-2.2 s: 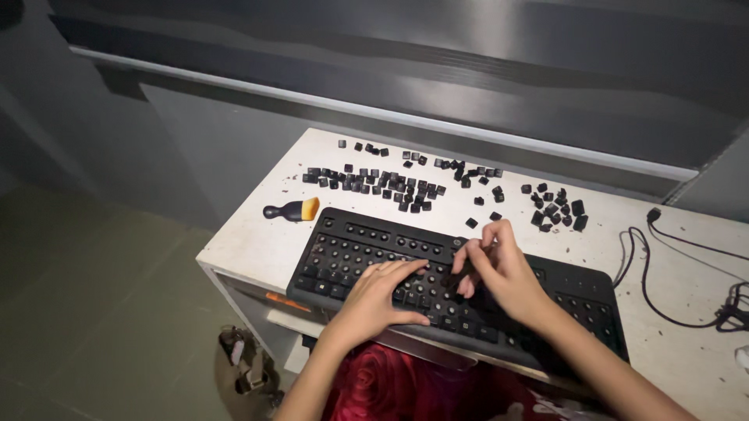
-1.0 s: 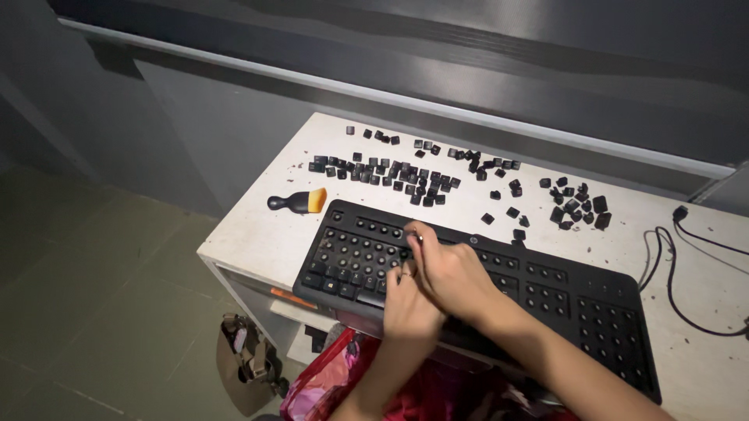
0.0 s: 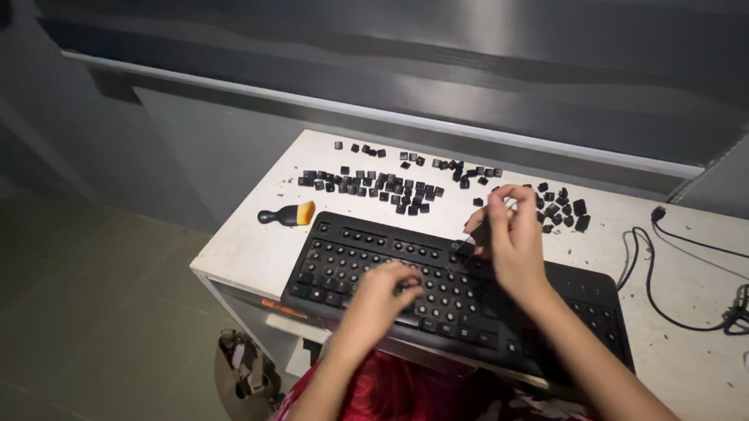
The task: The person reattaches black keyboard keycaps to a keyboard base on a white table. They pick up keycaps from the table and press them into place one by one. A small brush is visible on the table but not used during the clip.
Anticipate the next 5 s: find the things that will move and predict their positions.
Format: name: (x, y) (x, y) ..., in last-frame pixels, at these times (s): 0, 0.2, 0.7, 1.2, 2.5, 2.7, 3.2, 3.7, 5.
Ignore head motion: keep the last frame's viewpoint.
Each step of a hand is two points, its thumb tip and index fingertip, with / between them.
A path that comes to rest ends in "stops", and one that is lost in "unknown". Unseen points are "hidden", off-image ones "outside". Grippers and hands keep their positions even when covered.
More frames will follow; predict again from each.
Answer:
black brush with yellow bristles: (288, 215) (288, 215) (288, 215) (288, 215) (284, 215) (272, 229) (671, 221) outside outside
black wire keycap puller: (483, 230) (491, 228) (489, 229) (489, 229) (716, 214) (741, 222) outside outside outside
black keycap: (404, 284) (391, 264) (385, 209) stops
left hand: (421, 291)/(420, 276) (404, 267)/(405, 258) (390, 217)/(391, 208) (386, 206)/(400, 189) (301, 230)/(291, 209) (286, 239)/(268, 222) (595, 239)/(590, 214) outside (685, 139)/(647, 119)
right hand: (496, 198)/(495, 200) (509, 195)/(507, 194) (505, 198)/(502, 198) (505, 199)/(505, 198) outside outside outside outside outside

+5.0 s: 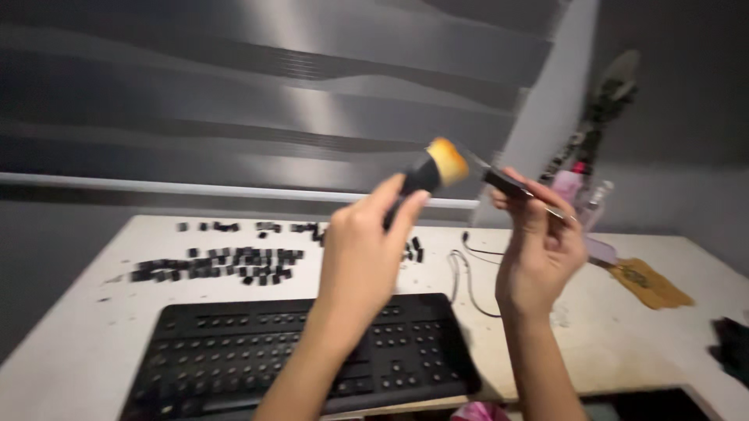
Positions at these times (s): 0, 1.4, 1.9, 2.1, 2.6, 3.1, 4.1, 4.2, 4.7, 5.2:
black brush with yellow bristles: (424, 177) (108, 318) (82, 332) stops
black wire keycap puller: (506, 185) (289, 300) (283, 330) (280, 334) (268, 341) (250, 328) (286, 320) (286, 322) (281, 327) (279, 311)
black keycap: hidden hidden hidden hidden hidden hidden hidden hidden (271, 353) (244, 346)
left hand: (413, 191)/(397, 178) (107, 323)/(89, 329) (94, 336)/(56, 332) (191, 352)/(201, 316) (283, 374)/(267, 357) (279, 358)/(268, 351) (292, 375)/(274, 352) (288, 372)/(276, 353) (281, 358)/(268, 349) (243, 340)/(243, 332)
right hand: (537, 203)/(529, 183) (292, 279)/(290, 273) (281, 307)/(286, 313) (279, 308)/(286, 315) (262, 327)/(270, 322) (239, 304)/(239, 294) (289, 285)/(290, 286) (289, 285)/(287, 286) (285, 291)/(277, 291) (290, 277)/(282, 278)

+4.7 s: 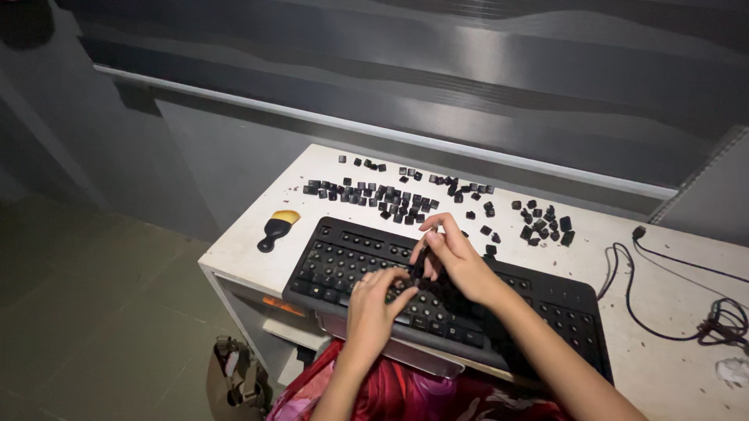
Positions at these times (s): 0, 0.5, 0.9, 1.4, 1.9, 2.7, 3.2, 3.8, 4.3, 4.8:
black wire keycap puller: (420, 264) (419, 250) (439, 234) (451, 231) (450, 231) (449, 231) (448, 231) (448, 233) (421, 252) (418, 263)
black keycap: (410, 282) (384, 271) (374, 210) (375, 210) (384, 214) (376, 215) hidden hidden (372, 211) (372, 211)
left hand: (414, 291)/(404, 279) (383, 266)/(383, 260) (373, 209)/(375, 204) (374, 224)/(382, 208) (384, 217)/(382, 211) (378, 232)/(384, 220) (378, 225)/(384, 217) (384, 215)/(389, 210) (387, 294)/(383, 257) (391, 306)/(382, 270)
right hand: (431, 232)/(422, 231) (435, 222)/(427, 222) (460, 209)/(452, 208) (472, 207)/(463, 207) (471, 208)/(461, 207) (470, 208)/(461, 208) (470, 207)/(460, 208) (470, 210)/(461, 209) (428, 226)/(428, 223) (426, 238)/(429, 233)

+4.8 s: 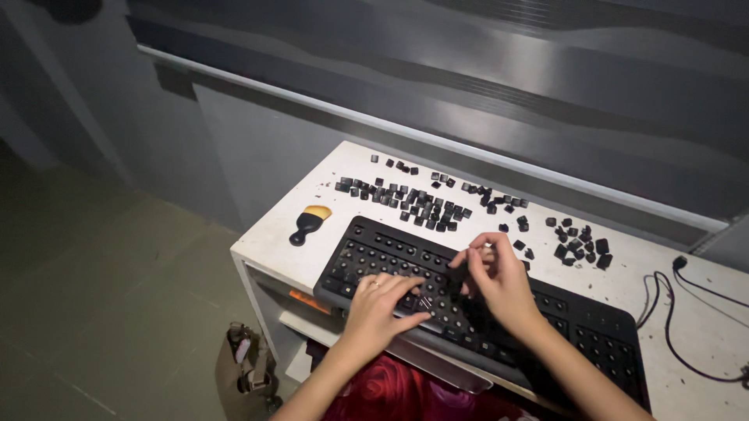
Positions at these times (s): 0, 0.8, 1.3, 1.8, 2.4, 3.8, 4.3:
black wire keycap puller: (459, 276) (424, 286) (411, 263) (398, 257) (460, 250) (511, 246) (509, 245)
left hand: (427, 318)/(421, 280) (424, 312)/(419, 292) (428, 306)/(417, 295) (428, 313)/(418, 286) (431, 314)/(425, 292) (388, 221)/(392, 211) (389, 211)/(393, 200)
right hand: (470, 251)/(473, 247) (428, 273)/(425, 271) (403, 239)/(401, 248) (386, 236)/(385, 232) (473, 225)/(462, 227) (537, 224)/(521, 229) (533, 226)/(518, 232)

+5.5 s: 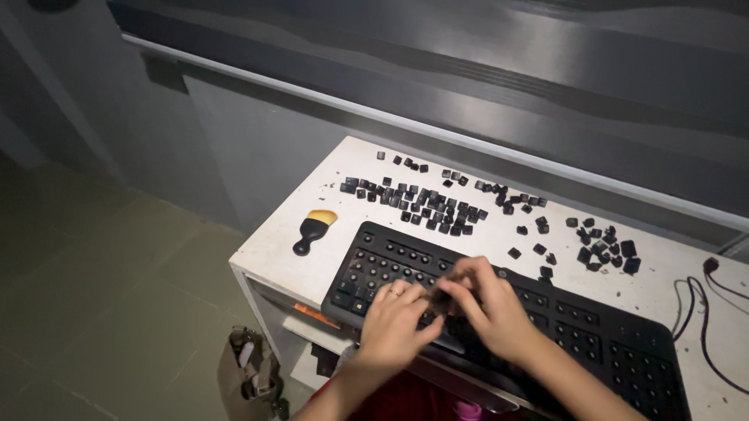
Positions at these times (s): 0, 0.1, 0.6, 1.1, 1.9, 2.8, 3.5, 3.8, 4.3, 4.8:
black wire keycap puller: (444, 297) (434, 296) (431, 289) (428, 281) (472, 285) (527, 267) (524, 268) (523, 269) (501, 278) (448, 295)
black keycap: hidden hidden hidden hidden (432, 291) (390, 212) (393, 215) stops
left hand: (440, 322)/(431, 309) (441, 318)/(431, 297) (437, 317)/(428, 302) (445, 325)/(428, 306) (435, 301)/(432, 288) (393, 215)/(392, 206) (394, 221)/(395, 217) (385, 218)/(389, 211) (405, 245)/(402, 234) (436, 337)/(426, 284)
right hand: (451, 285)/(455, 274) (437, 281)/(440, 267) (402, 262)/(400, 255) (424, 250)/(420, 250) (505, 266)/(486, 269) (571, 252)/(548, 254) (565, 251)/(545, 255) (565, 252)/(543, 256) (515, 267)/(511, 257) (464, 280)/(464, 281)

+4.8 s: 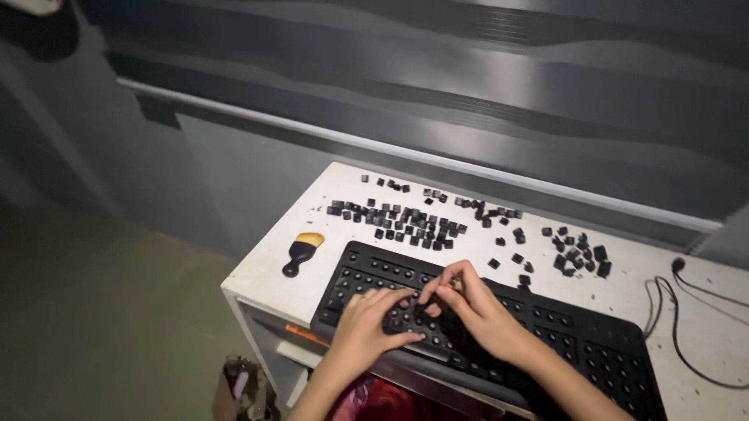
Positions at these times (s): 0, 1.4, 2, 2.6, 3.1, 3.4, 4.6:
black wire keycap puller: (428, 302) hidden (434, 278) (438, 286) (454, 287) (454, 291) (402, 298)
black keycap: hidden hidden (408, 312) (420, 316) (368, 229) (370, 230) (364, 221)
left hand: (420, 343)/(409, 294) (405, 314)/(401, 299) (407, 321)/(398, 300) (408, 324)/(408, 313) (365, 233)/(366, 225) (366, 232)/(370, 225) (403, 333)/(392, 288)
right hand: (442, 287)/(443, 288) (370, 253)/(377, 250) (448, 249)/(442, 254) (455, 264)/(447, 263) (474, 264)/(466, 266) (474, 267)/(465, 270) (406, 284)/(408, 287)

